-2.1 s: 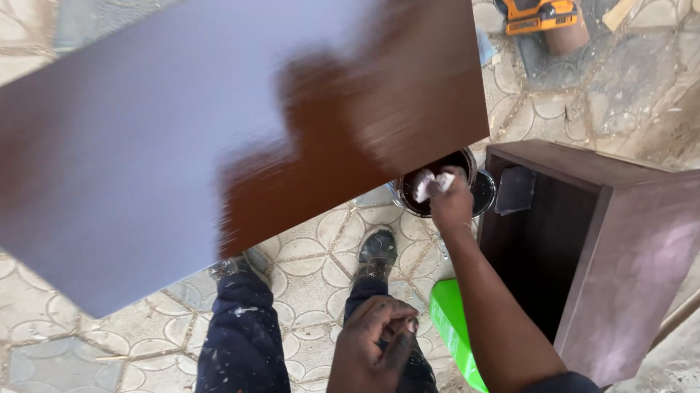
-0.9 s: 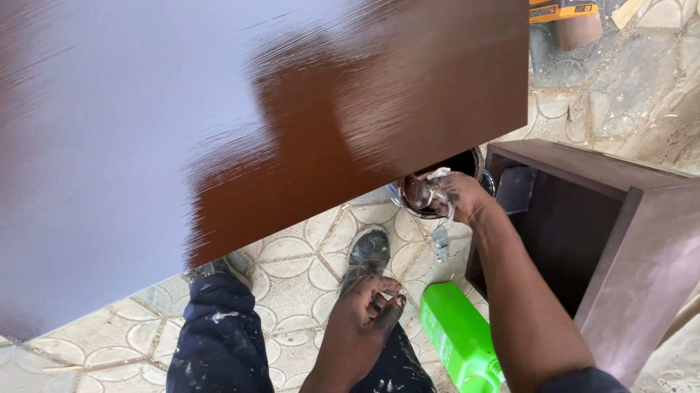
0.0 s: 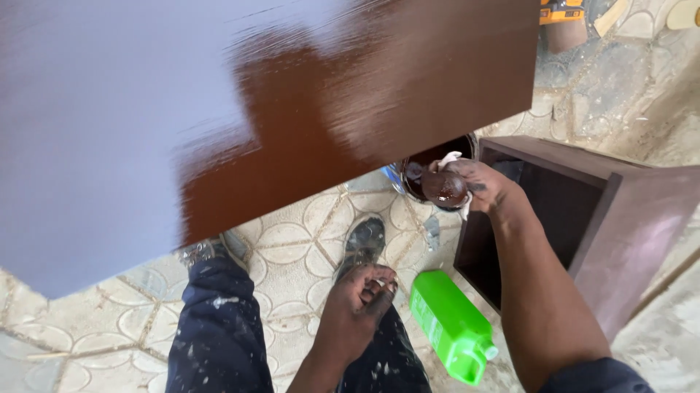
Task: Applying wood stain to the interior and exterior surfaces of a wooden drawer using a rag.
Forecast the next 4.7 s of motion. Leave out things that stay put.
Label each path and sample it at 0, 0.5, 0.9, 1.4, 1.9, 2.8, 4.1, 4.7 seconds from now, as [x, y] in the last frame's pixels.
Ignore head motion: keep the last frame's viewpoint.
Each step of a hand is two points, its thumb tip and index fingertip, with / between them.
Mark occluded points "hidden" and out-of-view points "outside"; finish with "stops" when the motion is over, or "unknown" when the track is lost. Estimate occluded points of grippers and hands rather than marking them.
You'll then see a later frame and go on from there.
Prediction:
stain-soaked white rag: [447, 186] [350, 124] [315, 79] [309, 122] [345, 130] [568, 18] [219, 78] [225, 309]
left hand: [391, 292]/[396, 280] outside outside outside unknown
right hand: [446, 176]/[432, 175] [324, 124]/[343, 106] [317, 85]/[321, 73] [323, 147]/[308, 100] [336, 119]/[347, 121] [562, 12]/[568, 10] [222, 85]/[222, 64] [204, 313]/[231, 271]

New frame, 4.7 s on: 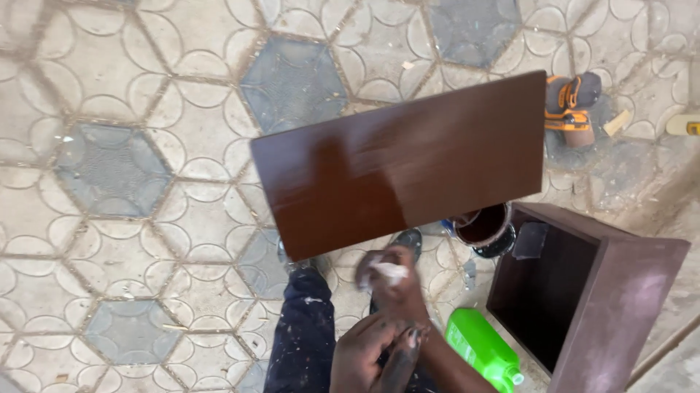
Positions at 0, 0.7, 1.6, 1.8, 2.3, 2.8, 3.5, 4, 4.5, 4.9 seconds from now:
stain-soaked white rag: [380, 271] [478, 212] [467, 223] [471, 227] [483, 227] [442, 158] [313, 192] [583, 123] [228, 208] [494, 132]
left hand: [415, 333]/[425, 329] [510, 290]/[506, 286] [508, 290]/[507, 283] [503, 294]/[502, 287] [484, 298]/[486, 290] [389, 293]/[399, 284] [312, 283]/[320, 304] [391, 269]/[394, 290] [343, 275]/[348, 296] [398, 253]/[402, 279]
right hand: [371, 271]/[382, 253] [473, 208]/[475, 214] [476, 221]/[468, 218] [469, 222]/[473, 226] [480, 222]/[479, 225] [435, 154]/[438, 150] [320, 188]/[323, 180] [576, 118]/[579, 121] [240, 214]/[239, 195] [489, 133]/[495, 127]

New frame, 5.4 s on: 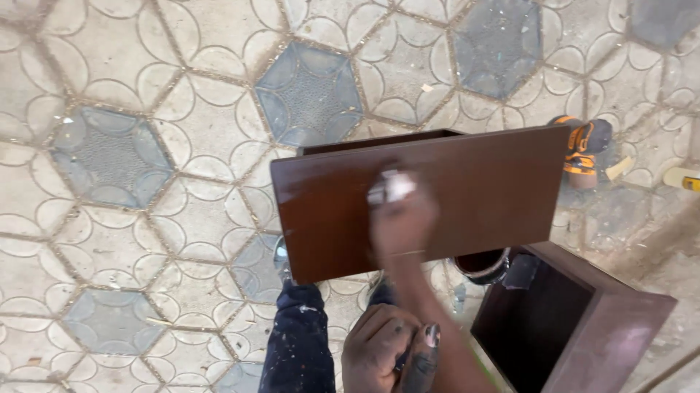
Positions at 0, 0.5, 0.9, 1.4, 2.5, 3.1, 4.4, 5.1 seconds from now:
stain-soaked white rag: [390, 187] [471, 163] [539, 153] [290, 173] [571, 197] [568, 184] [447, 274] [285, 232]
left hand: [427, 323]/[424, 341] [430, 310]/[425, 334] [472, 315]/[462, 343] [360, 318]/[366, 341] [510, 287]/[487, 265] [515, 304]/[514, 293] [407, 335]/[413, 319] [228, 365]/[232, 343]
right hand: [392, 185]/[394, 183] [474, 172]/[476, 166] [543, 147]/[537, 146] [302, 187]/[290, 159] [570, 191]/[568, 189] [558, 194]/[562, 186] [453, 259]/[456, 267] [272, 238]/[273, 233]

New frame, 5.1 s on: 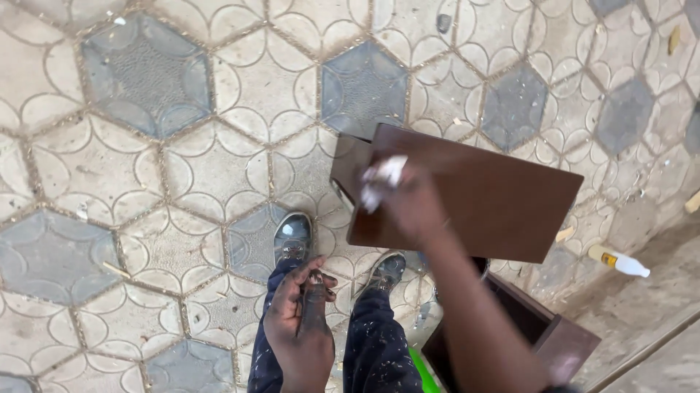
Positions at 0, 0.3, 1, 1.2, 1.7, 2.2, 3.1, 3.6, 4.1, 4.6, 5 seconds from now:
stain-soaked white rag: [381, 179] [354, 119] [349, 243] [403, 102] [310, 225] [412, 263] [550, 269] [528, 294] outside outside outside
glossy brown wooden drawer: [459, 194] [459, 194] [459, 194] [459, 194] [459, 194] [459, 194] [445, 199] [439, 218] [390, 283] outside outside
left hand: [317, 281]/[321, 263] [283, 290]/[284, 269] [290, 297]/[288, 276] [295, 297]/[298, 276] [280, 302]/[277, 282] [314, 261]/[326, 255] [359, 92]/[363, 123] [337, 110]/[350, 141] [385, 127]/[377, 171] [448, 351]/[414, 356] outside
right hand: [368, 181]/[366, 178] [356, 136]/[364, 132] [361, 252]/[338, 240] [391, 109]/[402, 107] [329, 227]/[335, 232] [410, 266]/[416, 250] [558, 271]/[547, 262] [536, 293]/[536, 287] outside outside outside

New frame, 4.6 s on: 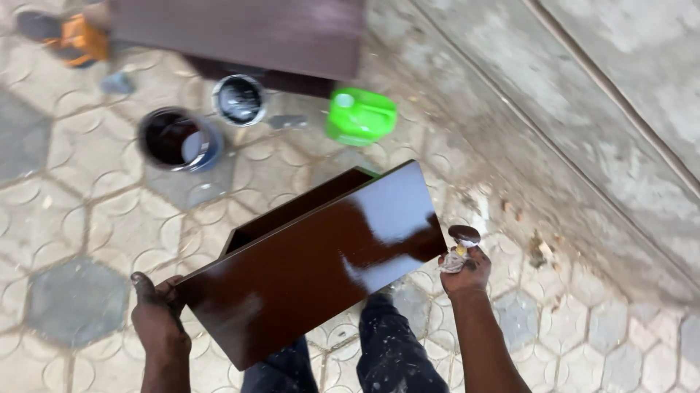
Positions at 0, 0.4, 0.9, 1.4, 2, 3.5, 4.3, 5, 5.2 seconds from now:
stain-soaked white rag: [459, 247] [551, 273] [573, 272] [579, 271] [536, 260] [286, 114] outside outside outside
glossy brown wooden drawer: [315, 262] [439, 229] [479, 214] [491, 214] [491, 213] [491, 213] [491, 213] hidden hidden
matte brown drawer with plywood bottom: [246, 38] [246, 38] [246, 38] [246, 38] [246, 38] [246, 38] [258, 34] [160, 15] [121, 97]
left hand: [134, 276]/[180, 279] [353, 166]/[364, 183] [432, 136]/[414, 150] [440, 139]/[415, 156] [408, 172]/[400, 182] [221, 140]/[231, 141] outside/[219, 43] [114, 111]/[158, 94] [108, 209]/[131, 171]
right hand: [468, 249]/[464, 244] [559, 279]/[554, 274] [581, 277]/[578, 273] [586, 279]/[583, 271] [550, 267]/[547, 259] [293, 113]/[293, 109] outside outside outside

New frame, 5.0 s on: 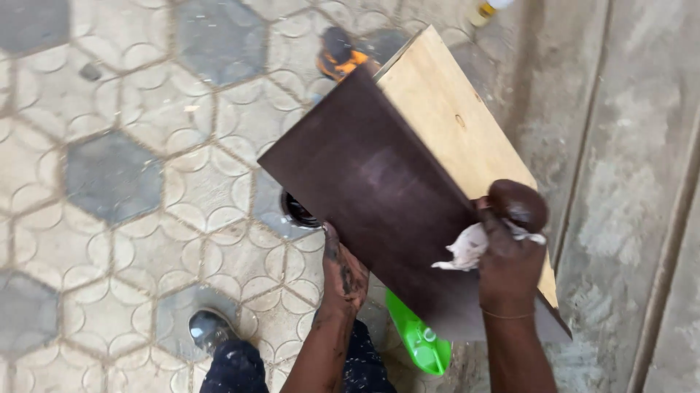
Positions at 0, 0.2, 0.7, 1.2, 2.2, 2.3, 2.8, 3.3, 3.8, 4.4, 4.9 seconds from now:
stain-soaked white rag: [503, 221] [401, 225] [56, 350] [171, 377] [133, 263] [140, 255] [147, 249] [138, 265] [184, 263] [180, 333] [146, 376]
matte brown drawer with plywood bottom: [410, 191] [324, 210] [134, 279] [155, 301] [149, 310] [149, 310] [149, 310] [149, 310] [149, 310] [160, 308] [155, 306]
left hand: [311, 228]/[344, 225] [219, 274]/[264, 253] outside/[154, 351] outside [142, 309]/[118, 295] [119, 299]/[89, 289] [110, 257]/[79, 250] [78, 311]/[36, 318] [164, 316]/[140, 304] [239, 346]/[243, 341] [221, 362]/[219, 361]
right hand: [483, 223]/[481, 198] [390, 241]/[373, 204] [81, 352]/[54, 353] [183, 372]/[166, 370] [126, 268]/[121, 246] [129, 260]/[127, 235] [139, 247]/[134, 233] [131, 263]/[130, 256] [173, 258]/[173, 256] [176, 323]/[167, 309] [151, 381]/[143, 365]

